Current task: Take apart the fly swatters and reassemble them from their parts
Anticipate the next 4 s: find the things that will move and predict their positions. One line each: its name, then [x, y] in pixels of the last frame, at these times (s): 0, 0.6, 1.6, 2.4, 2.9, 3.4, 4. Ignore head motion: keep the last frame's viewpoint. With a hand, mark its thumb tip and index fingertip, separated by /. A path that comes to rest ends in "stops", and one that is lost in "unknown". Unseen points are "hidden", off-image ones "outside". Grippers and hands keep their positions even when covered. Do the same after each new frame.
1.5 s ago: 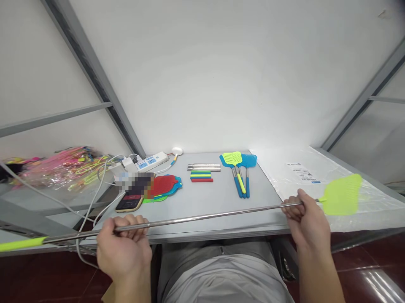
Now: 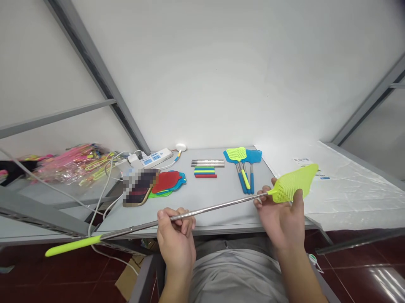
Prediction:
lime green telescopic fly swatter: [199, 211] [205, 212] [241, 202] [244, 202] [240, 191] [248, 185] [252, 159]
left hand: [163, 210]/[179, 223] [178, 207]/[194, 223] [134, 207]/[147, 211] [218, 216]/[214, 223] [226, 213]/[230, 212] [245, 219]/[245, 218] [256, 167]/[252, 178]
right hand: [300, 188]/[277, 180] [272, 200]/[260, 194] [294, 185]/[287, 180] [246, 200]/[240, 198] [231, 208]/[225, 208] [246, 197]/[237, 193] [266, 185]/[256, 176]

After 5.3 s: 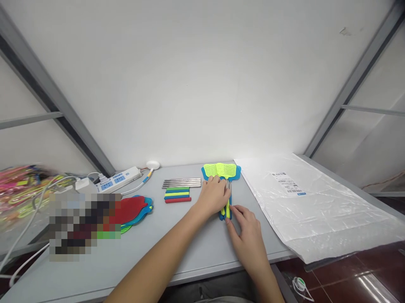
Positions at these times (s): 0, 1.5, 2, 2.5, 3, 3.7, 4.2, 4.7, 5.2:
red handle grip: [178, 200] [178, 200] [175, 203] [171, 206] [185, 220] [189, 219] [185, 228] [189, 232] [198, 248]
telescopic metal rod: [182, 179] [182, 179] [182, 179] [182, 179] [180, 177] [200, 204] [259, 217] [231, 247] [224, 249]
left hand: [228, 188]/[226, 192] [226, 225]/[225, 207] [186, 212]/[183, 212] [165, 205]/[164, 206] [178, 218]/[175, 222] [184, 221]/[182, 226] [181, 233]/[184, 234] [182, 237]/[188, 234] [190, 258]/[197, 246]
right hand: [230, 220]/[228, 208] [231, 221]/[226, 210] [220, 197]/[218, 190] [187, 180]/[186, 183] [185, 178]/[186, 179] [208, 204]/[210, 202] [250, 210]/[238, 219] [223, 242]/[213, 241] [205, 239]/[201, 247]

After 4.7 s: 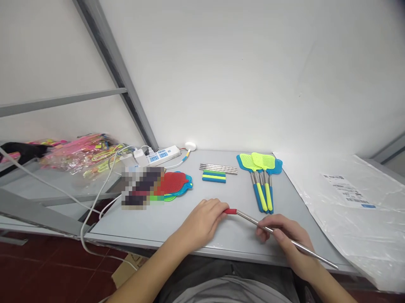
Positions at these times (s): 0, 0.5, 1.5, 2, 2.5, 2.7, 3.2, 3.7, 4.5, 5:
red handle grip: [227, 211] [237, 228] [231, 220] [228, 216] [227, 210] [226, 206] [222, 211] [228, 214] [242, 215] [247, 218]
telescopic metal rod: [285, 238] [276, 238] [237, 193] [230, 198] [239, 193] [204, 180] [199, 186] [200, 193] [219, 195] [228, 200]
left hand: [225, 214]/[229, 213] [236, 235]/[242, 227] [240, 193]/[244, 201] [234, 193]/[237, 202] [240, 194]/[245, 206] [197, 164]/[206, 171] [189, 170]/[194, 175] [184, 176]/[194, 184] [207, 186]/[219, 195] [218, 194]/[230, 202]
right hand: [272, 230]/[260, 227] [252, 223]/[244, 228] [224, 222]/[228, 225] [226, 221]/[229, 227] [231, 217]/[227, 220] [229, 219]/[231, 224] [231, 227]/[239, 239] [232, 229]/[231, 234] [249, 194]/[235, 207] [250, 195]/[242, 215]

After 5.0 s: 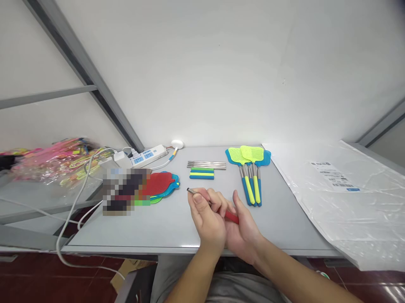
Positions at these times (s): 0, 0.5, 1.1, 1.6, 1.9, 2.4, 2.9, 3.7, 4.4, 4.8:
red handle grip: [229, 216] [188, 233] [130, 250] [138, 253] [162, 248] [165, 260] [179, 233] [194, 202] [193, 202] [194, 206]
telescopic metal rod: [206, 200] [158, 208] [121, 213] [150, 209] [179, 208] [196, 209] [229, 202] [226, 202] [226, 202] [231, 207]
red mesh swatter head: [157, 183] [157, 183] [151, 190] [148, 200] [200, 177] [229, 185] [271, 198] [271, 203] [271, 205] [279, 208]
left hand: [196, 195]/[209, 202] [148, 205]/[159, 201] [119, 212]/[130, 205] [145, 217]/[157, 212] [173, 216]/[187, 210] [193, 221]/[205, 212] [218, 206]/[228, 196] [205, 206]/[223, 196] [207, 206]/[223, 197] [210, 209]/[227, 202]
right hand: [235, 191]/[226, 213] [214, 200]/[197, 221] [154, 207]/[154, 187] [165, 197]/[155, 195] [206, 179]/[206, 177] [228, 194]/[224, 200] [261, 204]/[256, 204] [259, 206]/[252, 221] [259, 208]/[253, 226] [260, 206]/[253, 226]

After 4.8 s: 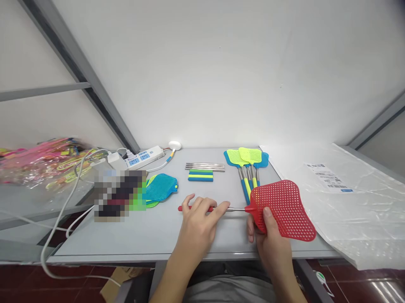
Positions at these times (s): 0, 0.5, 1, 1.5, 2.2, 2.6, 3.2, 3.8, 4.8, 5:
red handle grip: [195, 209] [197, 209] [208, 210] [224, 217] [214, 216] [205, 223] [104, 214] [132, 229] [131, 227] [95, 225]
telescopic metal rod: [232, 210] [236, 211] [252, 217] [258, 214] [246, 223] [235, 226] [211, 218] [223, 227] [251, 224] [239, 220]
red mesh swatter head: [282, 210] [284, 213] [311, 225] [310, 210] [316, 241] [304, 239] [343, 230] [357, 229] [398, 227] [401, 220]
left hand: [212, 212]/[229, 205] [221, 211]/[235, 208] [237, 213]/[249, 213] [219, 223]/[221, 216] [209, 210]/[220, 215] [240, 223]/[243, 228] [144, 213]/[153, 215] [205, 220]/[214, 227] [168, 220]/[180, 224] [138, 219]/[152, 220]
right hand: [262, 208]/[256, 229] [260, 209]/[261, 235] [272, 215]/[273, 241] [288, 210]/[287, 228] [253, 216]/[249, 235] [245, 221]/[247, 242] [287, 211]/[297, 236] [247, 218]/[253, 239] [302, 213]/[315, 242] [317, 206]/[327, 233]

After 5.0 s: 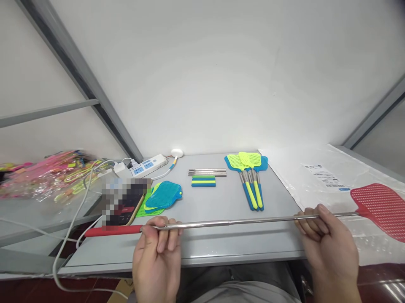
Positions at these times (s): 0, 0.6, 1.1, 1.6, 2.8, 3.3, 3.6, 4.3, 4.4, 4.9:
red handle grip: [114, 231] [165, 231] [99, 231] [90, 235] [115, 227] [124, 223] [124, 223] [122, 225] [113, 226] [142, 224]
telescopic metal rod: [244, 221] [287, 227] [266, 228] [245, 230] [254, 218] [250, 216] [242, 215] [233, 220] [226, 220] [231, 223]
red mesh swatter head: [383, 211] outside outside outside outside outside outside [387, 212] [370, 212] [359, 220]
left hand: [151, 224]/[162, 224] [195, 225]/[212, 227] [126, 224]/[142, 224] [201, 227]/[213, 229] [114, 223]/[126, 222] [137, 215]/[146, 225] unknown
right hand: [315, 205]/[327, 230] [261, 217]/[270, 240] [293, 212]/[304, 241] [258, 220]/[266, 245] [332, 202]/[329, 224] [318, 203]/[311, 218] [312, 200]/[305, 215] [303, 208]/[281, 209] [316, 208]/[292, 204] [292, 212]/[269, 205]

